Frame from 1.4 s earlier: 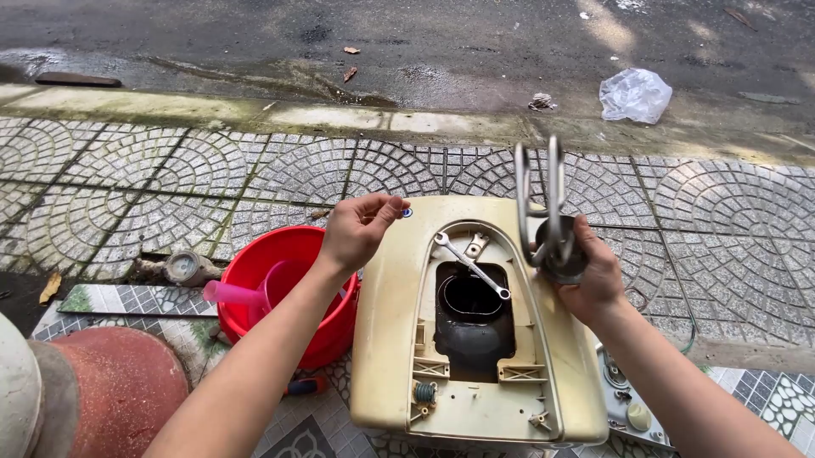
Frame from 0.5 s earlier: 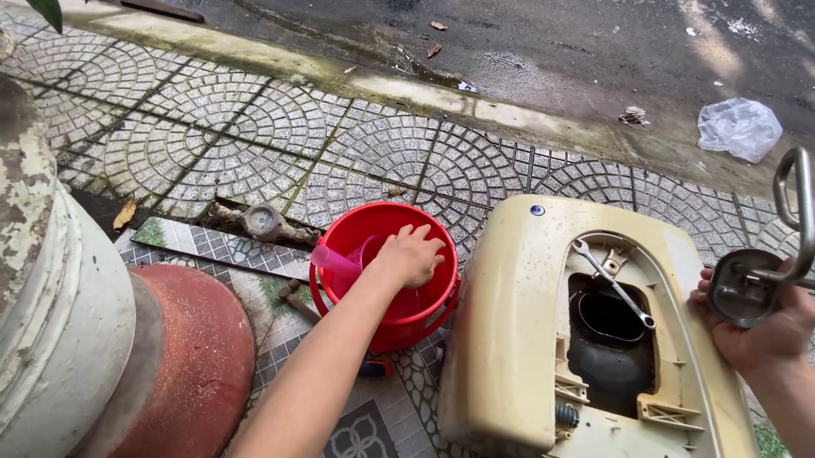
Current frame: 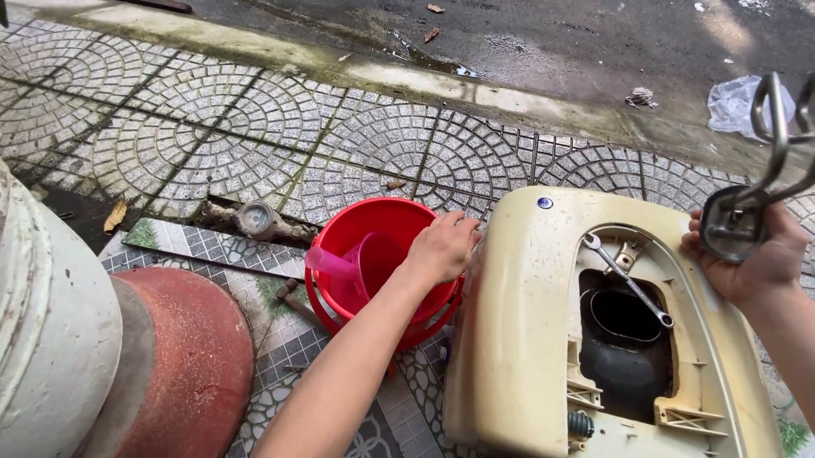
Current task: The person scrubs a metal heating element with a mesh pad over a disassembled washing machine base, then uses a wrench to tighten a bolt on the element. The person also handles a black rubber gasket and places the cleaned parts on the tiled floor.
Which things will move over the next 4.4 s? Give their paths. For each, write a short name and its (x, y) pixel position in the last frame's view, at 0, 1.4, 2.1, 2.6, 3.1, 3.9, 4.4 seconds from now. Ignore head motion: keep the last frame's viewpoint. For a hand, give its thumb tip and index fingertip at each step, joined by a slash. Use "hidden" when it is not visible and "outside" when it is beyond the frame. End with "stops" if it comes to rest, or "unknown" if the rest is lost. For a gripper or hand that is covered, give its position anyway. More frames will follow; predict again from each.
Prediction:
metal heating element: (762, 172) (605, 176) (653, 146) (632, 122) (615, 122) (616, 162) (628, 158)
mesh scrubbing pad: hidden (550, 230) (550, 230) (541, 229) (569, 199) (524, 280) (515, 211)
cream appliance housing: (605, 328) (602, 304) (594, 265) (623, 239) (596, 262) (605, 335) (568, 322)
left hand: (476, 236)/(474, 223) (548, 359)/(478, 311) (542, 201)/(528, 201) (528, 248)/(520, 241) (575, 188)/(573, 176) (525, 360)/(545, 313) (514, 345)/(511, 229)
right hand: (772, 194)/(721, 192) (646, 168)/(627, 178) (711, 166)/(680, 185) (695, 151)/(667, 173) (677, 143)/(659, 165) (674, 174)/(676, 185) (697, 178)/(690, 191)

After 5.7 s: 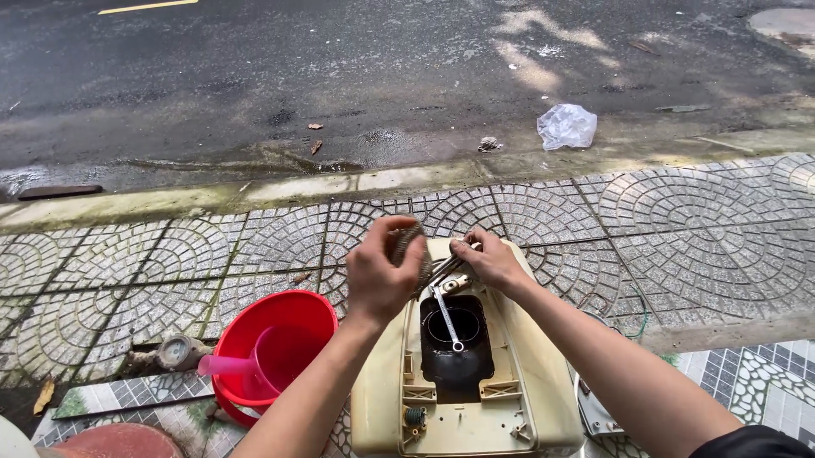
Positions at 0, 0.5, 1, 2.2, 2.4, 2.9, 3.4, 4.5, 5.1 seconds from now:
metal heating element: (442, 265) (439, 259) (406, 275) (423, 295) (422, 287) (425, 286) (435, 239) (442, 271) (450, 266)
mesh scrubbing pad: (407, 248) (451, 275) (439, 266) (415, 263) (411, 261) (396, 262) (379, 247) (340, 252) (407, 258)
left hand: (420, 240)/(417, 222) (437, 266)/(438, 273) (443, 292)/(438, 301) (388, 249)/(392, 264) (393, 249)/(397, 265) (379, 268)/(373, 260) (392, 191)/(396, 216) (330, 206)/(332, 233) (397, 257)/(393, 275)
right hand: (445, 244)/(457, 250) (460, 251)/(463, 252) (446, 248)/(461, 254) (442, 258)/(462, 255) (439, 264)/(464, 252) (444, 262)/(468, 246) (469, 245)/(478, 242) (445, 279)/(463, 274) (450, 271)/(461, 271)

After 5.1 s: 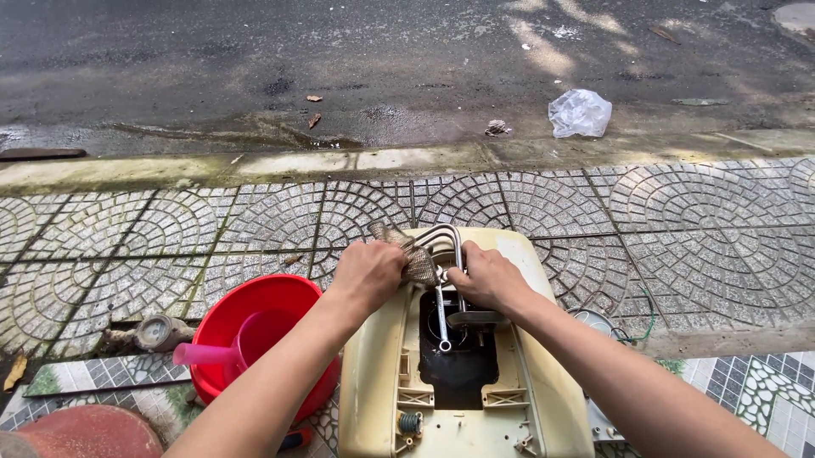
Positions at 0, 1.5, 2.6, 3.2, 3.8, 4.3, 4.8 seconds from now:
metal heating element: (452, 265) (427, 274) (459, 304) (442, 282) (456, 287) (448, 280) (458, 278)
mesh scrubbing pad: (407, 254) (418, 248) (473, 277) (475, 277) (452, 240) (463, 272) (437, 253)
left hand: (397, 252)/(391, 271) (411, 237)/(416, 236) (457, 288)/(458, 291) (462, 305)/(460, 313) (441, 224)/(456, 245) (453, 287)/(469, 296) (433, 218)/(428, 230)
right hand: (452, 269)/(463, 270) (440, 280)/(449, 277) (455, 335)/(493, 327) (455, 332)/(492, 329) (459, 340)/(494, 330) (458, 334)/(495, 329) (457, 326)/(492, 332)

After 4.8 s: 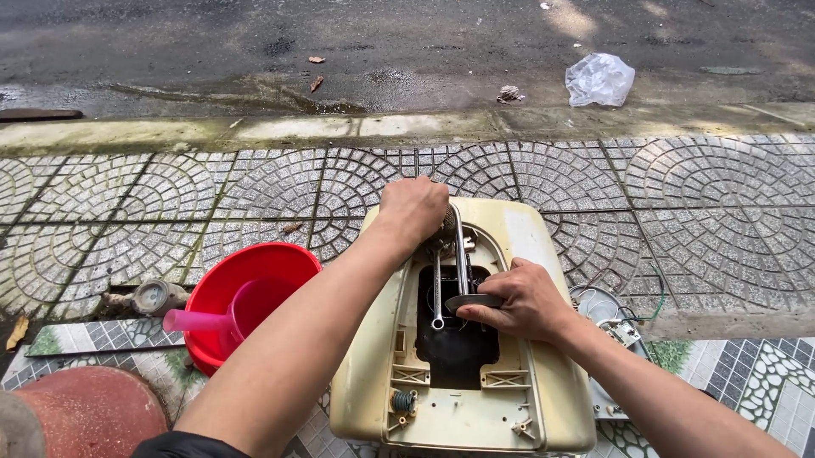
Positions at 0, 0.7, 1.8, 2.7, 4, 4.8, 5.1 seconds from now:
metal heating element: (461, 258) (456, 244) (464, 239) (472, 240) (485, 239) (488, 225) (484, 232)
mesh scrubbing pad: (439, 232) (384, 236) (407, 248) (443, 223) (435, 222) (435, 175) (429, 187)
left hand: (437, 194)/(431, 208) (365, 220)/(381, 222) (390, 244)/(393, 255) (427, 215)/(425, 224) (438, 236)/(435, 245) (425, 177)/(432, 167) (418, 180)/(425, 165)
right hand: (459, 308)/(496, 314) (463, 296)/(497, 309) (464, 292)/(498, 308) (469, 296)/(502, 312) (507, 193)/(509, 232) (571, 208)/(533, 196) (505, 246)/(525, 196)

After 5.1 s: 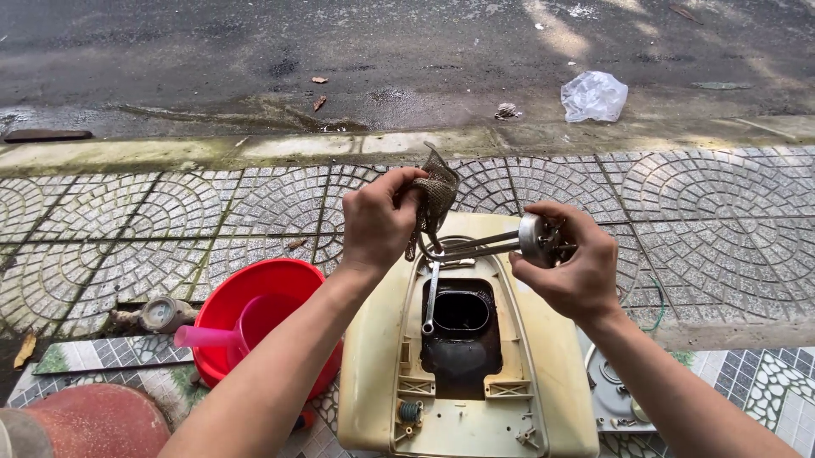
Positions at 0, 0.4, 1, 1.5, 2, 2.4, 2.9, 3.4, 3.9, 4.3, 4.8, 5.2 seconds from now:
metal heating element: (486, 242) (476, 224) (444, 219) (445, 194) (440, 200) (437, 197) (442, 197) (448, 193) (439, 199) (444, 200) (445, 207) (442, 216)
mesh scrubbing pad: (432, 197) (422, 224) (453, 255) (461, 255) (455, 256) (459, 251) (464, 261) (461, 253) (453, 254) (444, 251) (388, 237) (370, 242)
left hand: (421, 191)/(428, 176) (426, 209)/(422, 216) (445, 223)/(457, 253) (466, 215)/(471, 242) (442, 218)/(450, 241) (461, 223)/(463, 248) (459, 220)/(458, 244) (449, 217)/(452, 236) (460, 233)/(455, 241) (448, 230)/(440, 231) (378, 194)/(373, 203) (370, 197)/(369, 212)
right hand: (508, 256)/(526, 206) (520, 262)/(532, 209) (480, 266)/(497, 222) (485, 244)/(512, 203) (478, 239)/(501, 208) (473, 236)/(496, 211) (478, 237)/(502, 212) (485, 232)/(511, 217) (476, 224)/(500, 223) (480, 225)/(508, 221) (472, 240)/(499, 223) (497, 247)/(508, 227)

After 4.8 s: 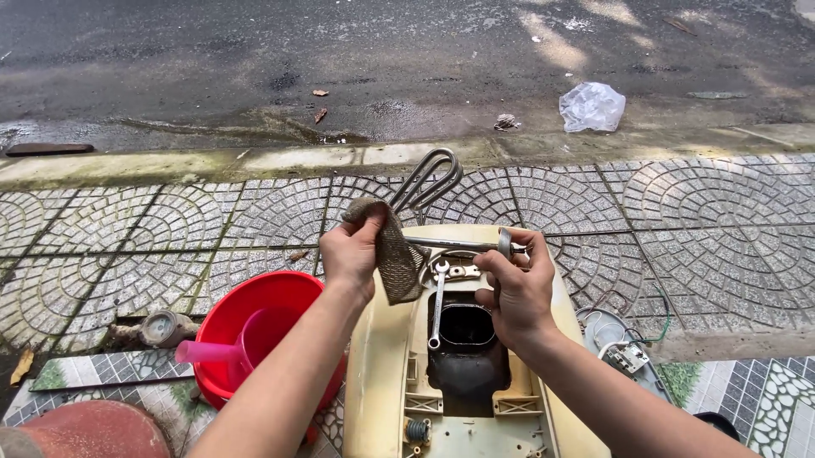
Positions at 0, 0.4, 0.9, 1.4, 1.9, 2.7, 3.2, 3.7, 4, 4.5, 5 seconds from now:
metal heating element: (446, 219) (443, 227) (453, 243) (449, 236) (445, 219) (460, 259) (449, 255) (462, 226) (447, 241) (431, 238) (443, 251)
mesh scrubbing pad: (390, 248) (372, 253) (423, 240) (414, 226) (433, 246) (426, 237) (425, 237) (353, 231) (384, 219) (338, 226) (368, 234)
left hand: (380, 206)/(374, 214) (372, 208)/(371, 223) (394, 212)/(417, 225) (391, 200)/(408, 196) (453, 260)/(442, 251) (432, 225)/(431, 235) (444, 246)/(433, 252) (357, 231)/(356, 231) (398, 226)/(382, 185) (372, 216)/(351, 207) (400, 232)/(396, 205)
right hand: (474, 251)/(500, 234) (498, 258)/(509, 238) (499, 232)/(477, 254) (489, 251)/(478, 264) (480, 271)/(468, 274) (478, 284)/(471, 271) (466, 288)/(460, 279) (493, 279)/(488, 278) (474, 285)/(475, 268) (464, 293)/(458, 287) (477, 286)/(477, 254)

